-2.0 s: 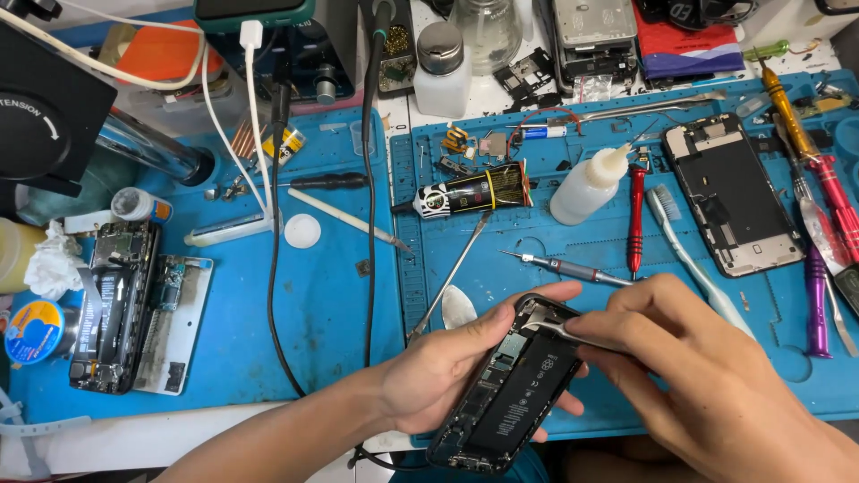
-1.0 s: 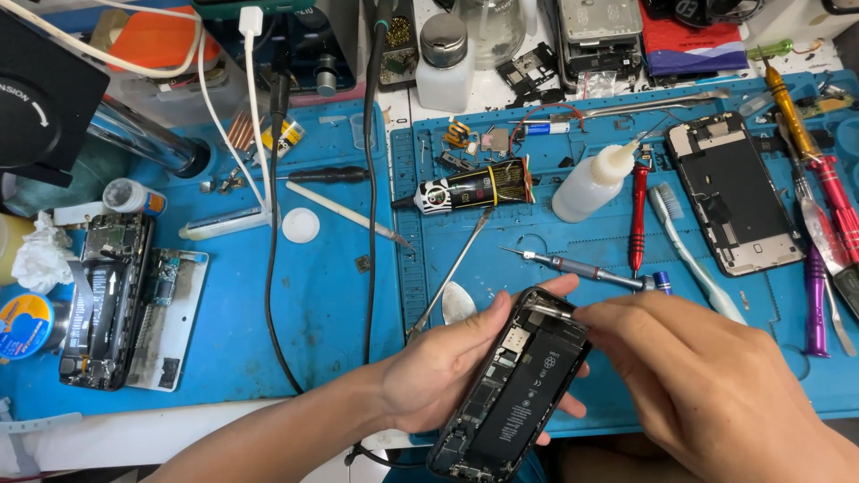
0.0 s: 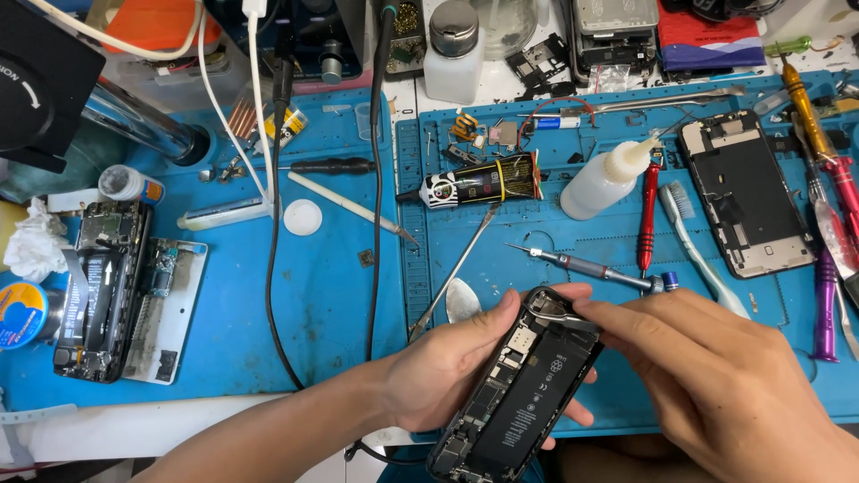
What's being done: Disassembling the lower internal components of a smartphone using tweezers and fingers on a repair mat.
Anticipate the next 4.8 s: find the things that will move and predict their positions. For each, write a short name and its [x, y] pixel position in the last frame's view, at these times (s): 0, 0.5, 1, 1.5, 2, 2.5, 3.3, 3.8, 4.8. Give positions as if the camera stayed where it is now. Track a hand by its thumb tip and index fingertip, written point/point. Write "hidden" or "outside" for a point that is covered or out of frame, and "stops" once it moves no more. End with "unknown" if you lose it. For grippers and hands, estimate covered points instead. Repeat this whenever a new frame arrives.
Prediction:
curved metal tweezers: [577, 323] [590, 319] [583, 324] [577, 332] [591, 333] [591, 338] [613, 321] [647, 301] [650, 302]
left hand: [514, 286]/[591, 292] [515, 287]/[598, 335] [517, 289]/[591, 294] [517, 288]/[593, 296] [517, 288]/[595, 301] [512, 277]/[598, 308] [501, 267]/[598, 312] [500, 268]/[593, 313] [504, 269]/[593, 319]
right hand: [627, 350]/[590, 314] [617, 346]/[577, 291] [593, 404]/[588, 313] [610, 364]/[590, 331] [612, 368]/[582, 324] [609, 366]/[601, 338] [634, 339]/[622, 306] [668, 331]/[674, 289] [668, 336]/[668, 293]

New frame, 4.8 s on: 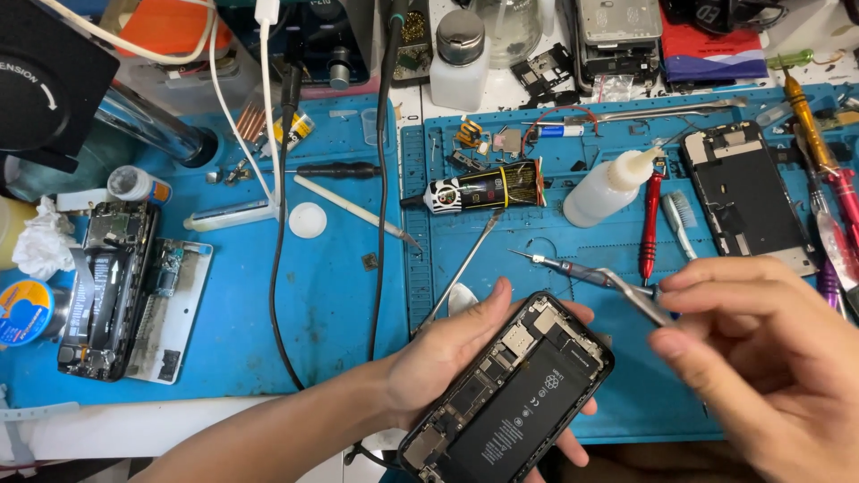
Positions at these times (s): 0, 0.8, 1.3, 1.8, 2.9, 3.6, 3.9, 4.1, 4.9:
curved metal tweezers: [654, 310] [588, 336] [586, 339] [597, 335] [597, 342] [607, 337] [609, 348] [592, 337] [568, 346]
left hand: [508, 276]/[596, 327] [509, 279]/[596, 323] [515, 287]/[591, 327] [521, 293]/[594, 320] [535, 318]/[585, 313] [539, 320]/[584, 314] [532, 309]/[589, 319] [520, 292]/[595, 352] [513, 285]/[590, 319]
right hand: [672, 344]/[671, 301] [611, 367]/[583, 322] [636, 356]/[599, 339] [615, 362]/[611, 342] [630, 355]/[594, 313] [632, 354]/[601, 309] [610, 373]/[595, 339] [618, 362]/[583, 321] [603, 380]/[572, 353]

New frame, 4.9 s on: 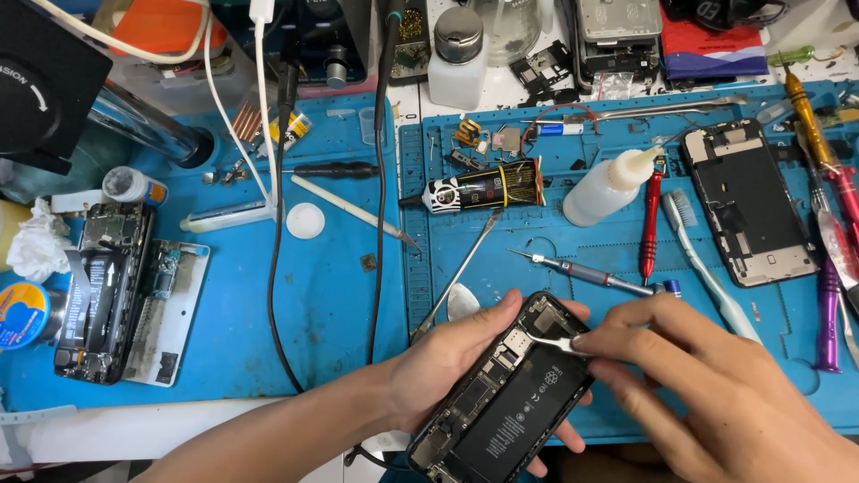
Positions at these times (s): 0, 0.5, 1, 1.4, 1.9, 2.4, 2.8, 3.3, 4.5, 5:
curved metal tweezers: [570, 346] [577, 342] [567, 357] [593, 351] [590, 352] [589, 354] [602, 353] [587, 355] [604, 369] [597, 341]
left hand: [516, 284]/[593, 318] [517, 288]/[590, 322] [524, 294]/[588, 318] [530, 303]/[588, 317] [535, 308]/[587, 317] [533, 304]/[584, 318] [538, 308]/[584, 314] [534, 305]/[581, 316] [539, 314]/[584, 314] [512, 283]/[588, 312]
right hand: [606, 380]/[575, 353] [607, 367]/[579, 341] [595, 389]/[575, 366] [611, 375]/[585, 342] [605, 385]/[587, 355] [611, 368]/[575, 341] [602, 384]/[573, 336] [606, 372]/[580, 344] [594, 397]/[587, 363] [613, 358]/[588, 331]

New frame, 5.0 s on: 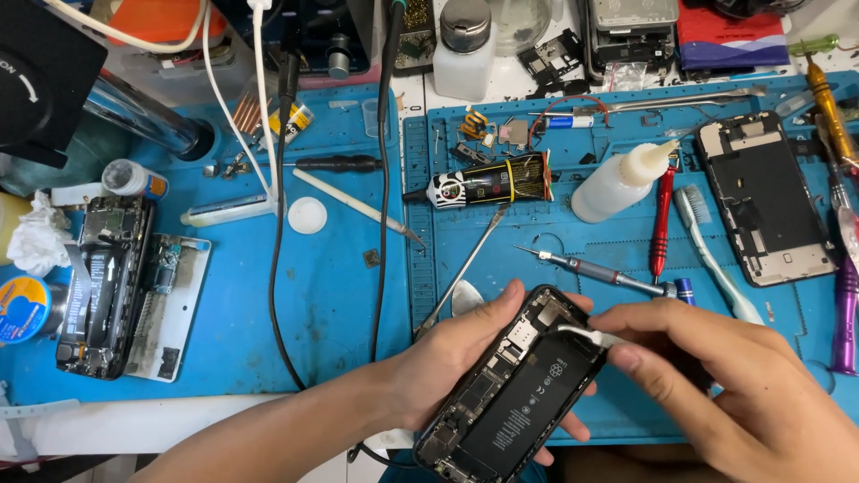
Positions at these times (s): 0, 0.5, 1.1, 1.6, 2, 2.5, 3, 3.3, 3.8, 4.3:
opened black smartphone with exposed battery and silver SIM reader: [513, 388] [511, 393] [507, 399] [503, 406] stops
curved metal tweezers: [604, 339] [584, 330] [579, 331] [566, 335] [567, 335] [816, 352] [568, 356] [576, 344] [570, 339] [561, 347]
left hand: [518, 279]/[596, 309] [520, 280]/[599, 351] [510, 284]/[580, 324] [508, 278]/[579, 322] [512, 283]/[583, 331] [515, 283]/[585, 336] [517, 282]/[587, 340] [518, 282]/[589, 343] [519, 282]/[589, 351] [520, 284]/[591, 358]
right hand: [621, 356]/[595, 328] [609, 360]/[576, 317] [607, 362]/[570, 319] [608, 369]/[565, 319] [572, 425]/[582, 334] [551, 451]/[578, 336] [578, 447]/[571, 330] [607, 371]/[587, 339] [609, 376]/[578, 333] [564, 453]/[573, 336]

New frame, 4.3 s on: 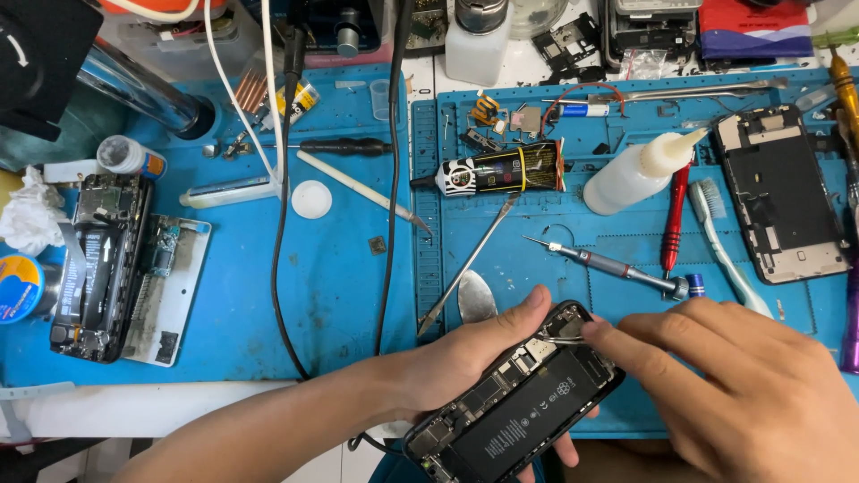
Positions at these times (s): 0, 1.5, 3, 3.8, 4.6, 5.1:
opened black smartphone with exposed battery and silver SIM reader: [515, 400] [511, 397] [513, 390] [519, 384] [524, 385] [530, 365]
curved metal tweezers: [574, 341] [580, 340] [583, 351] [583, 344] [610, 372] [701, 326]
left hand: [532, 275]/[602, 352] [540, 277]/[609, 373] [532, 272]/[601, 316] [524, 270]/[603, 325] [527, 266]/[606, 331] [515, 262]/[597, 270]
right hand: [575, 448]/[587, 330] [621, 376]/[587, 329] [622, 384]/[584, 347] [620, 366]/[576, 323] [622, 389]/[590, 364] [683, 344]/[658, 290]

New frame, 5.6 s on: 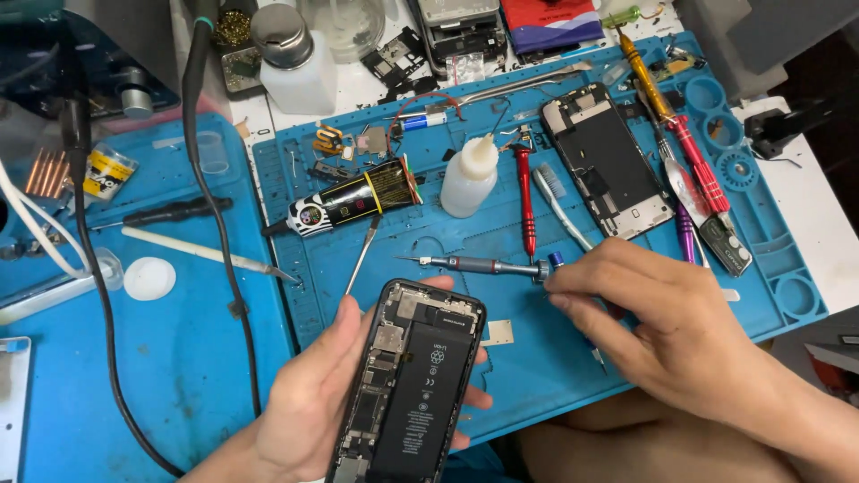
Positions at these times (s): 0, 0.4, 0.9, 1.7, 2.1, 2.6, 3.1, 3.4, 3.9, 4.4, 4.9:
curved metal tweezers: [729, 295] [734, 310] [735, 319] [751, 315] [726, 314] [741, 309] [719, 288] hidden hidden hidden hidden
right hand: [564, 303]/[549, 293] [569, 305]/[549, 298] [560, 306]/[532, 293] [579, 298]/[540, 285] [558, 294]/[546, 284] [578, 290]/[542, 278] [563, 281]/[542, 273] [559, 273]/[548, 262] [565, 270]/[570, 259] [570, 258]/[592, 257] [603, 228]/[609, 221]

